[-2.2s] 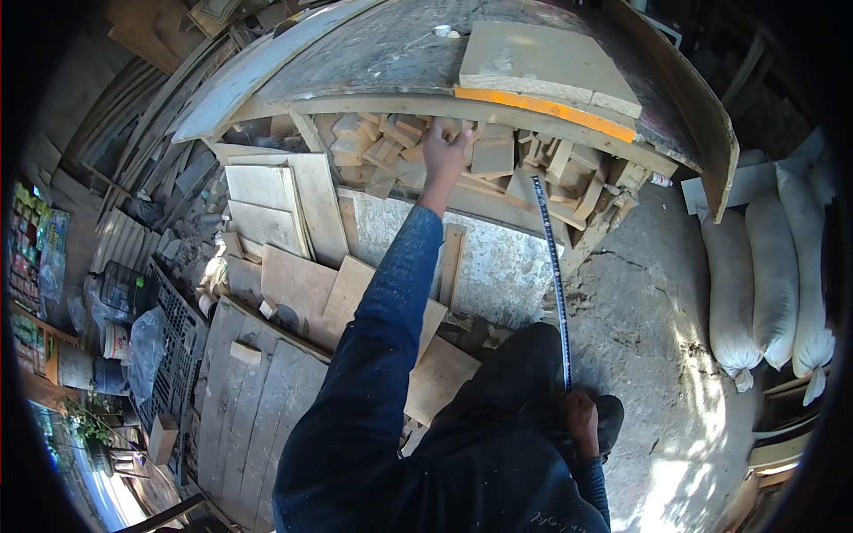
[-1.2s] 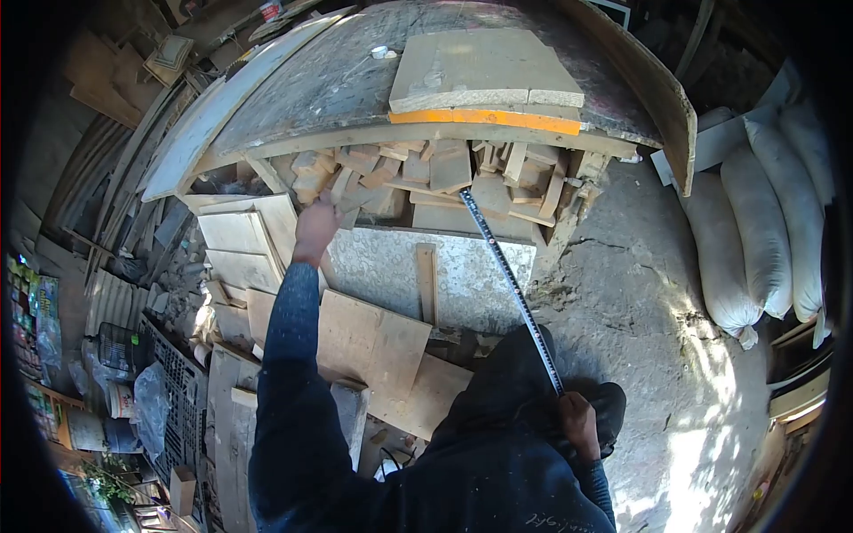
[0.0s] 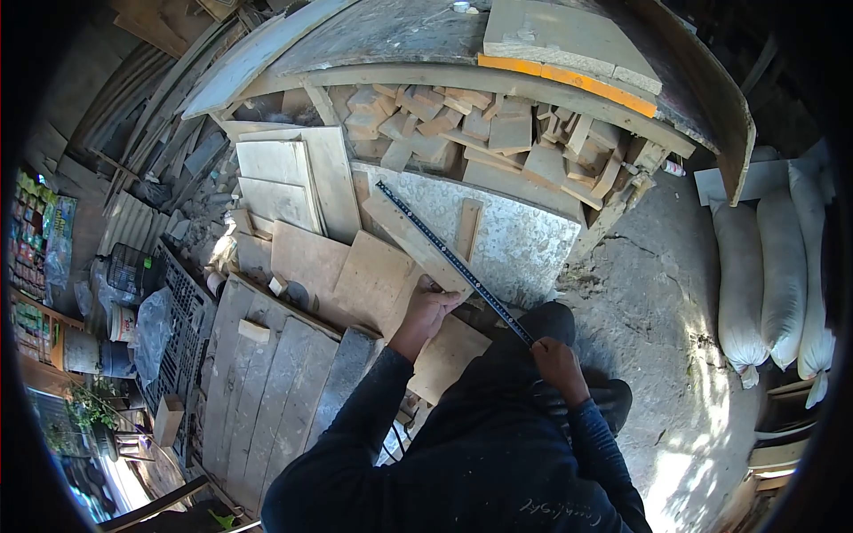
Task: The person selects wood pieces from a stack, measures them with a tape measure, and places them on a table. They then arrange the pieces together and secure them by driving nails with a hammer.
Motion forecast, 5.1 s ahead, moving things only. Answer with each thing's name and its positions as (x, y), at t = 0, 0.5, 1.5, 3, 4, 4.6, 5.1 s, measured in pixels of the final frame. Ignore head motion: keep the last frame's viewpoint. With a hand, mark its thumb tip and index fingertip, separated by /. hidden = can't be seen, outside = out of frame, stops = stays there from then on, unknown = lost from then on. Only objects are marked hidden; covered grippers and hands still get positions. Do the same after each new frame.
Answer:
tape measure: (461, 269) (461, 257) (534, 269) (477, 246) (591, 273) (549, 272) (604, 292)
short flat wooden plank: (414, 243) (410, 228) (370, 32) stops
narrow wooden offcut: hidden hidden hidden (434, 188) (342, 107) hidden hidden
left hand: (456, 294)/(447, 270) (447, 283)/(439, 260) (412, 123)/(405, 118) (464, 239)/(451, 224) (334, 111)/(333, 111) (494, 130)/(491, 119) (540, 137)/(537, 125)
right hand: (539, 343)/(537, 348) (542, 340)/(540, 343) (572, 373)/(568, 377) (541, 346)/(537, 349) (588, 383)/(583, 384) (581, 383)/(578, 383) (599, 416)/(595, 415)

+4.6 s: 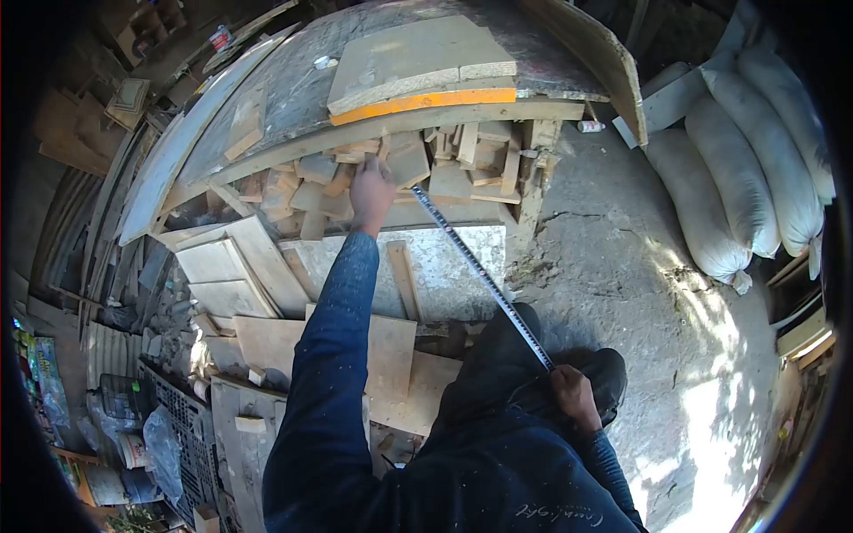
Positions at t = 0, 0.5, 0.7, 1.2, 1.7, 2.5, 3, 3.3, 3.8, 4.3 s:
tape measure: (488, 282) (548, 281) (533, 287) (587, 279) (579, 278) (527, 289) (524, 291) (588, 278) (592, 326) (592, 300)
pale wooden plank: hidden hidden hidden hidden hidden (491, 252) (481, 241) (488, 191) (488, 164) hidden
left hand: (386, 171)/(381, 162) (433, 159)/(428, 148) (431, 157)/(427, 144) (500, 142)/(501, 119) (474, 119)/(470, 107) (510, 308)/(508, 278) (501, 302)/(499, 272) (486, 239)/(489, 228) (475, 184)/(478, 187) (442, 217)/(431, 216)
right hand: (558, 374)/(556, 374) (589, 397)/(586, 396) (590, 396)/(588, 395) (604, 403)/(597, 404) (603, 400)/(598, 400) (574, 394)/(572, 393) (572, 393)/(569, 393) (594, 409)/(586, 411) (594, 452)/(587, 453) (595, 444)/(593, 427)

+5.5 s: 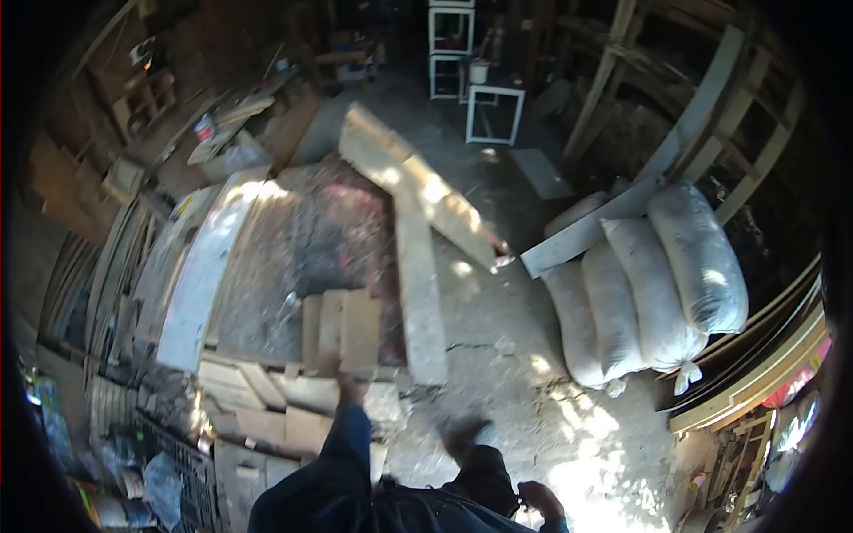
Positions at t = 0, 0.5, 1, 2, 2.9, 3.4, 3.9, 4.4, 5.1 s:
tape measure: (522, 501) (602, 375) (589, 302) (552, 140) (507, 85) (508, 84) hidden hidden hidden
stack of wide wooden boards: (346, 330) (328, 310) (309, 190) (455, 90) (471, 113) (484, 119) (463, 131) (395, 114) (325, 151)
short flat wooden plank: (312, 333) (304, 301) hidden hidden hidden hidden hidden hidden hidden
left hand: (338, 357)/(352, 353) (289, 325)/(292, 317) (324, 226)/(306, 227) (453, 95)/(448, 96) (474, 109)/(468, 110) (481, 110)/(477, 114) (461, 120)/(463, 126) (400, 105)/(401, 107) (335, 126)/(335, 136)
right hand: (518, 493)/(521, 496) (597, 366)/(600, 377) (583, 289)/(585, 297) (550, 131)/(548, 133) (505, 83)/(510, 81) (502, 76)/(505, 73) (457, 76)/(455, 76) (408, 83)/(408, 88) (312, 109)/(311, 116)

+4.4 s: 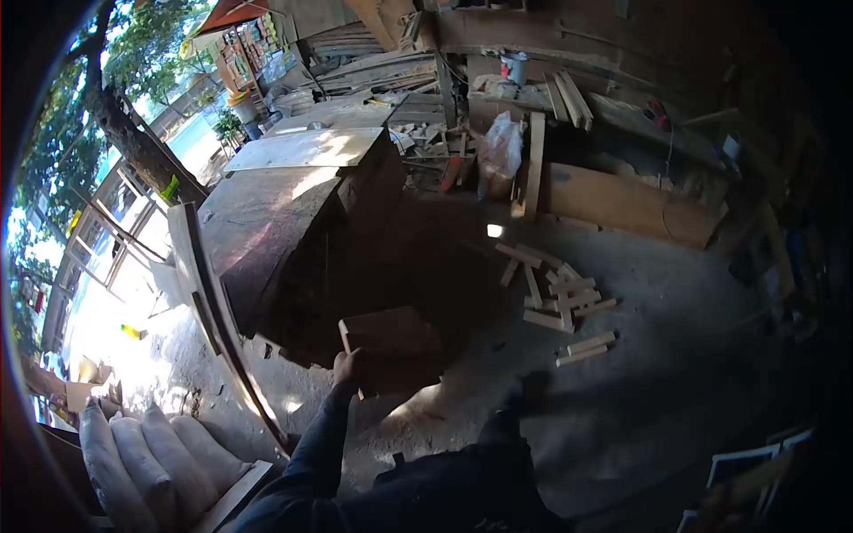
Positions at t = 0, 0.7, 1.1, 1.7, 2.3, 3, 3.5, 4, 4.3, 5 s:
stack of wide wooden boards: (392, 350) (283, 224) (284, 229) (279, 217) stops
bundle of narrow wood pieces: hidden (417, 172) (312, 180) (296, 189) stops
left hand: (363, 354)/(364, 358) (280, 216)/(284, 222) (300, 210)/(302, 228) (306, 180)/(294, 195) (324, 165)/(318, 164) (365, 115)/(360, 118) (372, 111)/(365, 116) (374, 118)/(356, 118) stops
right hand: (596, 417)/(596, 415) (421, 172)/(425, 180) (317, 174)/(321, 164) (302, 168)/(303, 172) (365, 118)/(364, 118) (361, 124)/(360, 118) (367, 116)/(364, 118) (361, 120)/(359, 122) (392, 121)/(393, 125) (398, 140)/(396, 144)

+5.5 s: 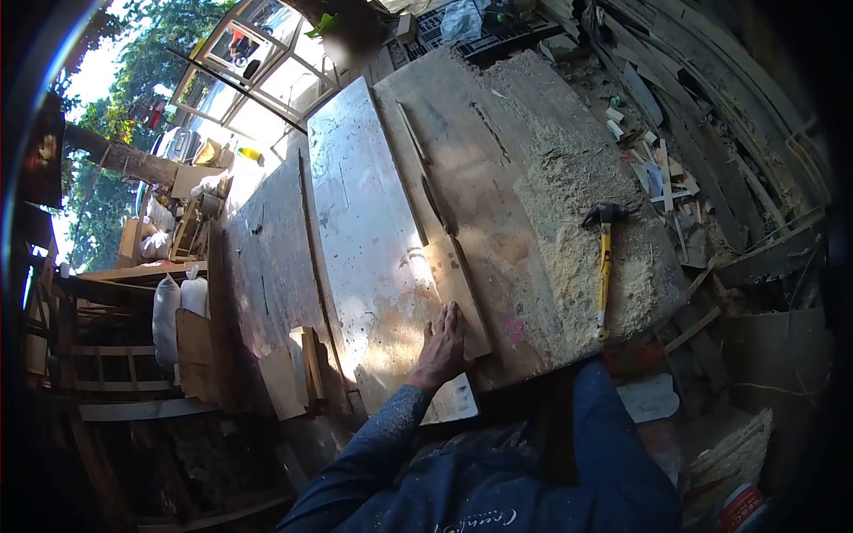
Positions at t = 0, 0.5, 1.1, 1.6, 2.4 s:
short flat wooden plank: (457, 296) (448, 285) (438, 253) (430, 229) (422, 201)
left hand: (472, 360)/(457, 310) (463, 344)/(446, 295) (453, 310)/(437, 263) (446, 287)/(430, 239) (438, 252)/(422, 208)
right hand: (585, 321)/(578, 318) (599, 344)/(590, 340) (592, 357)/(595, 356) stops

